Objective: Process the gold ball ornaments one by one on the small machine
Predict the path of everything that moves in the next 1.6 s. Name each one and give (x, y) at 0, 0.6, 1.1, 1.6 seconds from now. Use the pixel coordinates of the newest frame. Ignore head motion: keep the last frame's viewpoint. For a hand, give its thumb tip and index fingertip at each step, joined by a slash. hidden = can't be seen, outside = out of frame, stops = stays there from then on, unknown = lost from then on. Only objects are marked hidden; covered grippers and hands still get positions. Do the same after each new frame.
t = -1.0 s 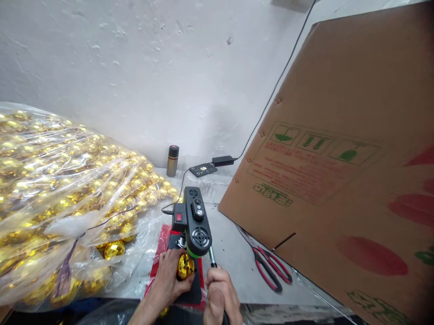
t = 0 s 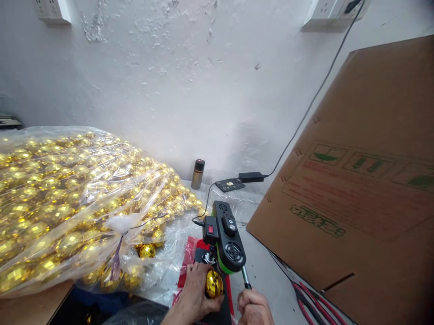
gold ball ornament: (214, 283) (209, 297) hidden hidden
machine lever with black grip: hidden (270, 304) (260, 309) (261, 311)
left hand: (214, 301)/(211, 272) (207, 320)/(205, 281) (157, 226)/(155, 229) (162, 238)/(164, 227)

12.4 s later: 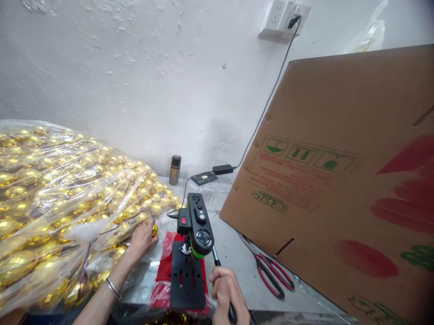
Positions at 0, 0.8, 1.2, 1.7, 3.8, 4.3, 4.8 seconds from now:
gold ball ornament: (153, 230) (183, 269) (188, 273) (188, 276) hidden hidden hidden
machine lever with black grip: (224, 286) (230, 279) (228, 283) (222, 289) hidden (220, 265) (220, 265)
clear plastic bag of gold balls: (71, 209) (71, 209) (71, 209) (71, 209) (71, 209) (34, 211) outside
left hand: (152, 234)/(152, 224) (184, 272)/(178, 258) (188, 280)/(187, 262) (188, 283)/(187, 263) (137, 228)/(145, 213) (137, 215)/(141, 209) (133, 161)/(137, 169)
right hand: (220, 276)/(209, 299) (224, 264)/(214, 286) (220, 272)/(210, 289) (222, 292)/(206, 304) unknown

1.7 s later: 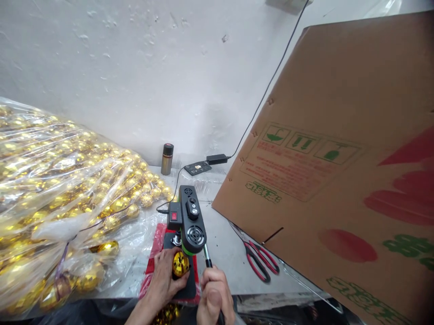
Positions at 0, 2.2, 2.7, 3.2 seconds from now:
machine lever with black grip: (214, 285) hidden (214, 267) (214, 267)
clear plastic bag of gold balls: (64, 199) (64, 199) outside outside
left hand: (179, 271)/(179, 252) (127, 220)/(136, 205) (126, 207)/(131, 200) (116, 148)/(122, 158)

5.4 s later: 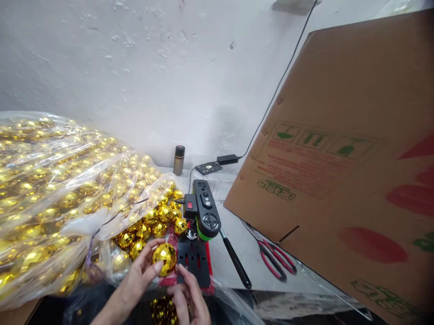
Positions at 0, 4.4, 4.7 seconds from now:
gold ball ornament: hidden (167, 244) (180, 296)
left hand: (160, 256)/(162, 242) (160, 238)/(167, 238) (169, 279)/(188, 291)

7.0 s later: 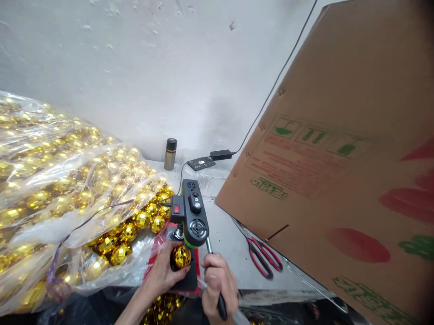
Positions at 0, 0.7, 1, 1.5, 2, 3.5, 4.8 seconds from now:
gold ball ornament: (182, 256) (183, 257) (184, 256) (185, 254) (179, 268) hidden hidden
gold ball ornament: hidden hidden hidden hidden hidden (164, 257) (182, 257)
machine lever with black grip: (216, 281) (215, 274) (214, 274) (210, 277) (227, 273) (224, 278) (225, 283)
left hand: (184, 265)/(181, 248) (183, 266)/(182, 247) (183, 266)/(182, 246) (184, 265)/(182, 245) (178, 283)/(175, 255) (168, 253)/(162, 243) (184, 266)/(181, 248)
right hand: (212, 275)/(199, 279) (213, 271)/(199, 283) (213, 272)/(199, 284) (207, 278)/(194, 281) (218, 251)/(206, 270) (217, 255)/(205, 272) (214, 264)/(203, 281)

